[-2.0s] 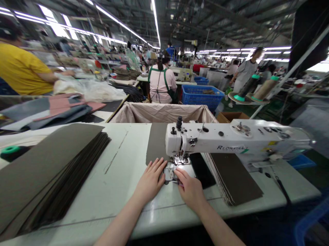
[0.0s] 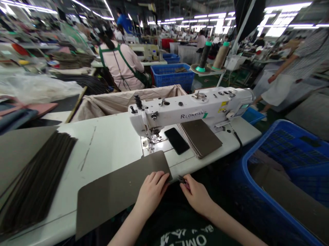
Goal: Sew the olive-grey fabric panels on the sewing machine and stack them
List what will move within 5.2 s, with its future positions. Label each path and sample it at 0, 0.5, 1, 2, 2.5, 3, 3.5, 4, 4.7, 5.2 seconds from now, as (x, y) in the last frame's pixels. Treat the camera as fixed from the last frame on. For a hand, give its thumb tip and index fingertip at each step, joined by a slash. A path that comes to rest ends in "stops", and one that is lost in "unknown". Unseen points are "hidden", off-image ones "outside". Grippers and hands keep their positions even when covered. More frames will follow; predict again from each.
olive-grey fabric panel: (122, 189) (124, 190) (126, 187) outside (13, 178) outside outside outside outside outside
small thread snips: (184, 181) (174, 182) (174, 188) (167, 184) (164, 183) (158, 183) (17, 227) outside (37, 224) (173, 173)
left hand: (168, 183)/(169, 176) (167, 185)/(168, 185) (133, 179)/(126, 167) outside (53, 127)/(43, 128) outside outside outside outside unknown
right hand: (184, 185)/(183, 184) (177, 186)/(177, 187) (173, 190)/(168, 175) unknown

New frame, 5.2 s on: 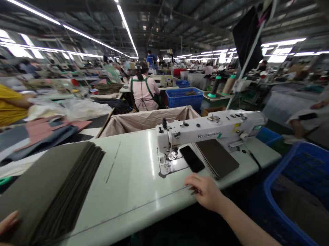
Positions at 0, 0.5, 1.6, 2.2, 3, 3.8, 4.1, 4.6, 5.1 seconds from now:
olive-grey fabric panel: (217, 156) (219, 154) (158, 207) (163, 197) (162, 195) (162, 192) (161, 185) (159, 175) (156, 163)
small thread snips: (194, 190) (226, 176) (170, 171) (173, 171) stops
right hand: (198, 191)/(185, 186) (231, 175)/(219, 168) (172, 171)/(166, 163) (174, 171)/(168, 163) stops

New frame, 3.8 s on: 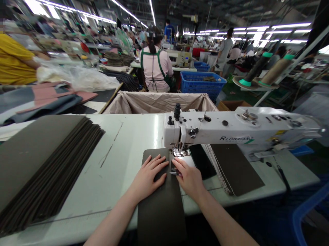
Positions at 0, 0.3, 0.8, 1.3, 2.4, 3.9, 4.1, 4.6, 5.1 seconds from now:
olive-grey fabric panel: (160, 195) (160, 186) (159, 173) (158, 158) (155, 135) (153, 142) (134, 182) (148, 203) (149, 216)
small thread snips: (176, 173) (176, 173) (176, 173) (177, 173) (177, 174) (176, 173) (177, 173) (206, 199) (208, 225)
left hand: (164, 174)/(170, 163) (164, 174)/(169, 164) (163, 173)/(168, 164) (163, 173)/(168, 164) (165, 172)/(167, 158) (160, 165)/(157, 153) (137, 177)/(139, 164) (139, 198)/(151, 187) (195, 215)/(196, 215)
right hand: (178, 172)/(173, 161) (178, 172)/(173, 161) (178, 172)/(173, 161) (178, 172)/(173, 161) (180, 173)/(173, 161) (179, 174)/(173, 163) (180, 175)/(174, 164) (206, 200)/(199, 196) (207, 229)/(208, 229)

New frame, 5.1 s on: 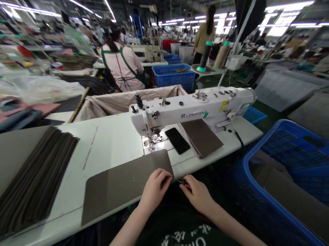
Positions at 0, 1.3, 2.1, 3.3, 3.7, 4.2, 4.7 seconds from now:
olive-grey fabric panel: (129, 184) (122, 182) (134, 178) outside outside outside outside
olive-grey fabric panel: (203, 137) (203, 137) (203, 137) (203, 137) (203, 137) (202, 138) (192, 143)
small thread snips: (184, 183) (168, 189) (163, 184) (179, 166) (186, 168) (209, 159) (205, 184)
left hand: (171, 178)/(173, 179) (160, 180)/(160, 183) (103, 211)/(105, 191) outside outside outside (75, 199)/(76, 182)
right hand: (183, 186)/(184, 186) (168, 194)/(172, 195) (163, 184)/(157, 181) (172, 167)/(173, 171) (178, 168)/(178, 173) (206, 158)/(203, 146) (209, 176)/(195, 166)

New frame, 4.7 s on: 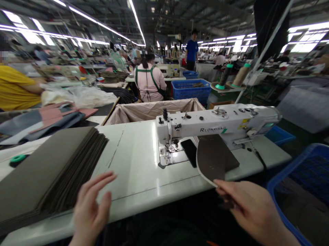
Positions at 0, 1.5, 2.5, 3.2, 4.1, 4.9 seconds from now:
olive-grey fabric panel: (212, 157) (157, 185) (158, 182) (156, 168) (154, 148) (151, 137)
small thread snips: (226, 202) (171, 165) stops
left hand: (108, 193)/(111, 178) (164, 172)/(165, 158) (162, 170)/(165, 158) (161, 168)/(164, 158) stops
right hand: (230, 195)/(216, 181) (173, 166)/(169, 157) stops

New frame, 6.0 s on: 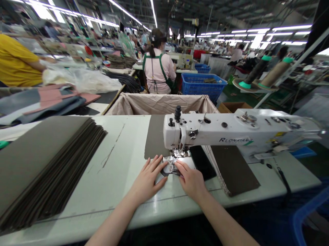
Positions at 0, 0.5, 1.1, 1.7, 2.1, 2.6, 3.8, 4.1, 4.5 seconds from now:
olive-grey fabric panel: (156, 137) (155, 136) (134, 194) (143, 200) (144, 200) (144, 197) (39, 176) (12, 171) (37, 156)
olive-grey fabric panel: (234, 169) (234, 169) (234, 169) (234, 169) (234, 169) (234, 169) (234, 169) (236, 169) (207, 210)
small thread snips: (178, 174) (178, 173) (191, 177) (210, 224) (206, 222) (208, 220) (240, 201) (240, 195) (217, 188)
left hand: (165, 177)/(169, 162) (168, 177)/(166, 157) (112, 210)/(128, 191) (182, 220)/(187, 200) (196, 221)/(199, 219) (178, 222)/(178, 214) unknown
right hand: (182, 176)/(175, 163) (182, 176)/(176, 163) (190, 179)/(184, 172) (210, 231)/(210, 231) (209, 231)/(210, 233) (205, 223)/(207, 226) (238, 202)/(232, 184) (243, 198)/(235, 182) outside

